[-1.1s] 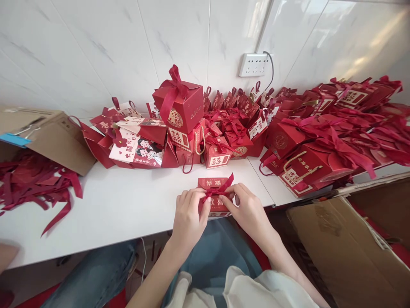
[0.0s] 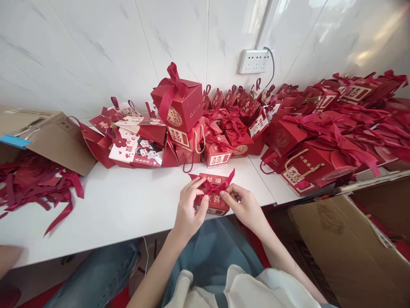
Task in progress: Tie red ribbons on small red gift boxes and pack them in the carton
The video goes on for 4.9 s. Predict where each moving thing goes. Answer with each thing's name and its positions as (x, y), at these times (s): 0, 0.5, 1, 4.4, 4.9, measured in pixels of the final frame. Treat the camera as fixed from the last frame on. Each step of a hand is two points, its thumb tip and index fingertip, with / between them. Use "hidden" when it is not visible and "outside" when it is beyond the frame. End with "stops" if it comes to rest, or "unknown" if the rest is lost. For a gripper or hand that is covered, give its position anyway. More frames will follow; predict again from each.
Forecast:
left hand: (205, 196)/(205, 199) (197, 190)/(198, 196) (198, 190)/(199, 196) unknown
right hand: (221, 192)/(226, 201) (223, 190)/(231, 199) (228, 190)/(236, 199) unknown

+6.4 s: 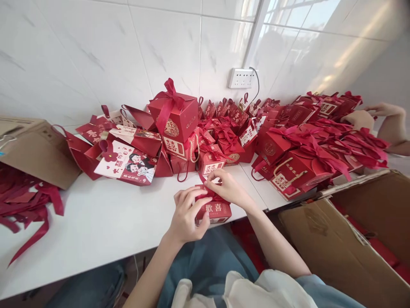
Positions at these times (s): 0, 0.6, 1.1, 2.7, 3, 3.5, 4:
left hand: (205, 211)/(211, 200) (209, 198)/(213, 196) (209, 199)/(220, 191) (200, 194)/(191, 207) (202, 194)/(193, 207) (201, 194)/(191, 207) (199, 196)/(189, 208)
right hand: (206, 181)/(209, 185) (230, 187)/(225, 195) (215, 172)/(222, 181) unknown

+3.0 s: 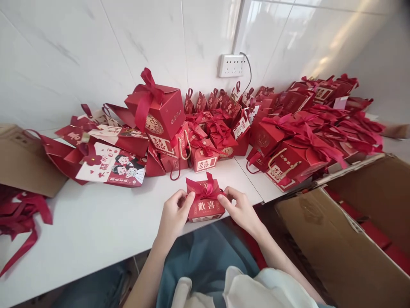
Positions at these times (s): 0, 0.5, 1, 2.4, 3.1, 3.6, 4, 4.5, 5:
small red gift box with ribbon bow: (205, 201) (205, 200) (206, 201) (213, 202) (212, 201) (211, 201) (208, 201) (205, 205) (188, 207)
left hand: (193, 192)/(186, 206) (193, 192)/(183, 205) (190, 194)/(181, 207) (207, 195)/(210, 193) (207, 195)/(211, 194) (207, 196)/(211, 194) (200, 199)/(196, 184) (202, 216)/(173, 202) (170, 220)/(158, 206)
right hand: (218, 191)/(225, 202) (219, 188)/(229, 198) (220, 189)/(230, 199) (187, 181)/(193, 186) (186, 179)/(196, 182) (207, 175)/(208, 176) (224, 168)/(218, 173) (226, 182)/(217, 190) (224, 185)/(223, 199)

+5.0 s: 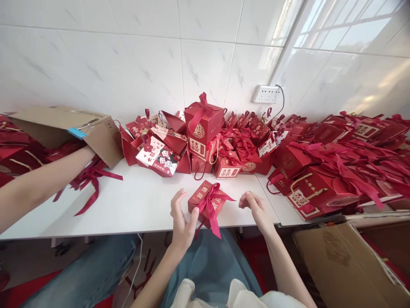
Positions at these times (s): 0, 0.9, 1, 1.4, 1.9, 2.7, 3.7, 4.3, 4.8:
small red gift box with ribbon bow: (207, 204) (207, 204) (210, 199) stops
left hand: (194, 206)/(186, 193) (193, 189)/(191, 198) (197, 192)/(191, 205) (198, 193)/(192, 208) (191, 192)/(192, 194) (205, 192)/(200, 195) (199, 187)/(194, 198) (196, 191)/(191, 204) (199, 191)/(197, 195)
right hand: (244, 191)/(240, 204) (241, 186)/(242, 201) (230, 181)/(235, 196) (222, 184)/(229, 195) (229, 193)/(230, 192) (214, 213)/(208, 212) (241, 213)/(232, 213) (226, 187)/(231, 200) (219, 216)/(226, 178)

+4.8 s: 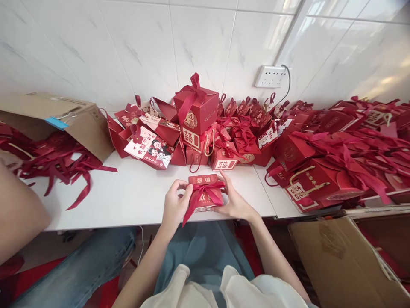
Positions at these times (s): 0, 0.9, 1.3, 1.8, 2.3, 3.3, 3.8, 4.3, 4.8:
small red gift box with ribbon bow: (206, 192) (366, 240) outside outside outside outside outside outside outside
left hand: (192, 185)/(189, 189) (303, 192)/(304, 190) (403, 292)/outside (404, 284)/(407, 281) outside/(405, 282) (402, 284)/(406, 283) (403, 284)/(407, 284) outside/(409, 285) outside/(405, 283)
right hand: (212, 211)/(221, 171) (351, 262)/outside unknown

